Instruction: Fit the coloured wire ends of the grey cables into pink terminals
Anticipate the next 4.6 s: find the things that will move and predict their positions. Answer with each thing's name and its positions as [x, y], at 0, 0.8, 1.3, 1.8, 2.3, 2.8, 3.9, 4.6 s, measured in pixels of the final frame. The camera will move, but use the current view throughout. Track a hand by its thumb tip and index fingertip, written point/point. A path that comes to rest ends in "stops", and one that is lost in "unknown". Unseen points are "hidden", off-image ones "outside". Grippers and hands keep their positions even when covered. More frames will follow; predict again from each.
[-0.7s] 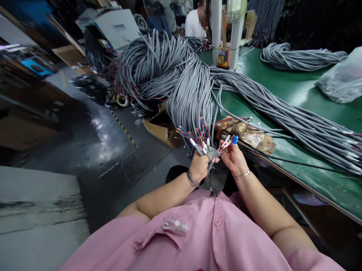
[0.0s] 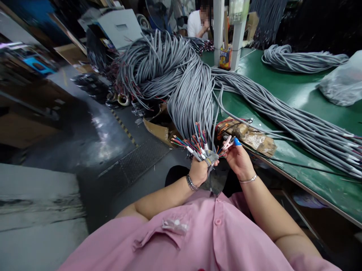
bunch of grey cables with coloured wire ends: [204, 151] [204, 150] [201, 154] [206, 158] [203, 156] [204, 157] [204, 156] [208, 148]
left hand: [217, 156]/[215, 160] [219, 152]/[218, 157] [217, 156]/[214, 160] [223, 165]/[220, 166] [218, 159]/[215, 165] [218, 159]/[215, 164] [218, 159]/[215, 163] [223, 154]/[218, 158]
right hand: [236, 140]/[229, 142] [236, 138]/[228, 142] [235, 147]/[222, 150] [220, 157]/[219, 159] [219, 156]/[218, 156] [218, 157]/[219, 157] [221, 156]/[220, 158] [236, 138]/[228, 144]

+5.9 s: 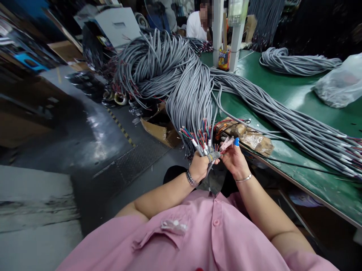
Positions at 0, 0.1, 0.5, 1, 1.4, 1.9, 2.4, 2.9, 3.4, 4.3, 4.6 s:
bunch of grey cables with coloured wire ends: [204, 149] [203, 151] [207, 160] [205, 158] [204, 158] [201, 156] [202, 157] [201, 155] [204, 159] [203, 150] [206, 148]
left hand: [219, 153]/[217, 158] [218, 154]/[216, 160] [221, 167]/[218, 167] [218, 161]/[215, 167] [217, 161]/[214, 166] [215, 159]/[212, 165] [216, 160]/[213, 166] [214, 157]/[212, 162] [219, 164]/[214, 167] [217, 157]/[212, 159] [219, 154]/[213, 158]
right hand: [235, 139]/[227, 143] [238, 142]/[225, 146] [219, 159]/[219, 161] [220, 160]/[218, 159] [219, 158]/[219, 159] [219, 160]/[217, 156] [218, 160]/[218, 161] [221, 159]/[219, 161] [217, 158]/[217, 159] [230, 143]/[224, 147] [235, 140]/[226, 147]

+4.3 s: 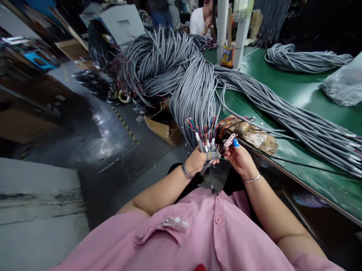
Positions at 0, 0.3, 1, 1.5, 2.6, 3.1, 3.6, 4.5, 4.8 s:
left hand: [221, 155]/[215, 157] [223, 152]/[217, 155] [228, 153]/[222, 155] [223, 156]/[218, 157] [223, 153]/[220, 158] [227, 152]/[222, 155] [221, 153]/[218, 158] stops
right hand: [234, 141]/[227, 145] [239, 138]/[230, 145] [238, 135]/[230, 140] [238, 137]/[230, 142] [238, 138]/[229, 142] [236, 139]/[230, 140] [236, 140]/[227, 146] [224, 155]/[225, 156] [224, 155]/[226, 156]

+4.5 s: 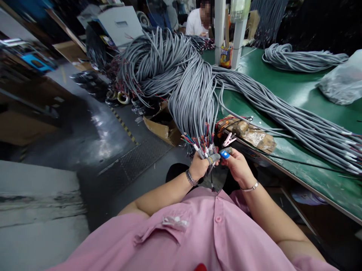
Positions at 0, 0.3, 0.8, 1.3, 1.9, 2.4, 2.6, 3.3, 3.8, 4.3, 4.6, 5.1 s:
bunch of grey cables with coloured wire ends: [205, 152] [205, 151] [206, 148] [210, 146] [207, 147] [205, 146] [205, 147] [206, 150] [204, 152] [203, 147] [205, 148] [198, 150]
left hand: [219, 156]/[217, 159] [218, 155]/[217, 157] [221, 152]/[218, 156] [225, 150]/[220, 155] [224, 152]/[219, 156] [220, 148]/[217, 154] [221, 148]/[218, 154] [219, 154]/[217, 157] [219, 158]/[220, 155] [219, 152]/[220, 148] [222, 153]/[222, 149] [215, 159]/[216, 151]
right hand: [223, 154]/[223, 155] [223, 154]/[224, 155] [236, 137]/[228, 143] [237, 134]/[229, 141] [239, 135]/[229, 142] [236, 136]/[228, 141] [236, 136]/[229, 141] [227, 155]/[226, 156] [223, 152]/[223, 155] [234, 136]/[228, 142] [234, 137]/[229, 141] [239, 143]/[232, 147]

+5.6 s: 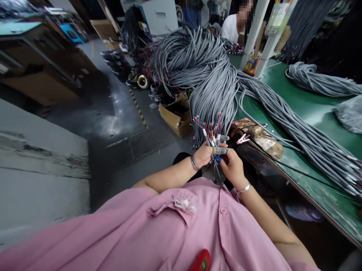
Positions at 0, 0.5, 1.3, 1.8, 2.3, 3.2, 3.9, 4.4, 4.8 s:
bunch of grey cables with coloured wire ends: [213, 142] [197, 134] [216, 143] [222, 147] [220, 146] [216, 140] [217, 141] [217, 140] [220, 138]
left hand: [224, 150]/[227, 139] [211, 140]/[214, 136] [230, 151]/[227, 151] [233, 159]/[230, 157] [231, 155]/[227, 155] [228, 147]/[226, 149] [229, 148]/[225, 152] [229, 146]/[225, 149] [231, 148]/[226, 147]
right hand: [221, 160]/[220, 154] [234, 159]/[231, 155] [225, 163]/[221, 158] [232, 152]/[234, 153] [231, 151]/[232, 150] [232, 148]/[233, 150] [232, 147]/[232, 149] [233, 149]/[232, 152] [252, 144]/[240, 146]

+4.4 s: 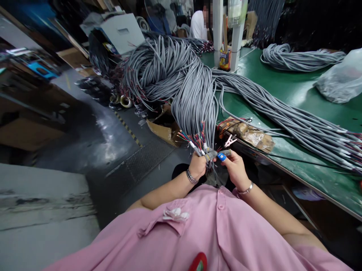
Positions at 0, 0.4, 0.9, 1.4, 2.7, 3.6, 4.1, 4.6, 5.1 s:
bunch of grey cables with coloured wire ends: [203, 149] [205, 146] [213, 143] [214, 144] [211, 145] [214, 143] [207, 150] stops
left hand: [216, 153]/[213, 156] [218, 154]/[214, 154] [221, 154]/[219, 155] [223, 154]/[220, 154] [224, 153]/[220, 154] [223, 152]/[220, 153] [223, 157]/[219, 159] [223, 150]/[222, 153] [223, 152]/[221, 156]
right hand: [219, 155]/[220, 157] [239, 143]/[229, 148] [236, 137]/[229, 140] [240, 138]/[230, 141] [238, 137]/[230, 141] [234, 138]/[230, 140] [235, 138]/[229, 142] [237, 138]/[230, 142] [239, 138]/[230, 141]

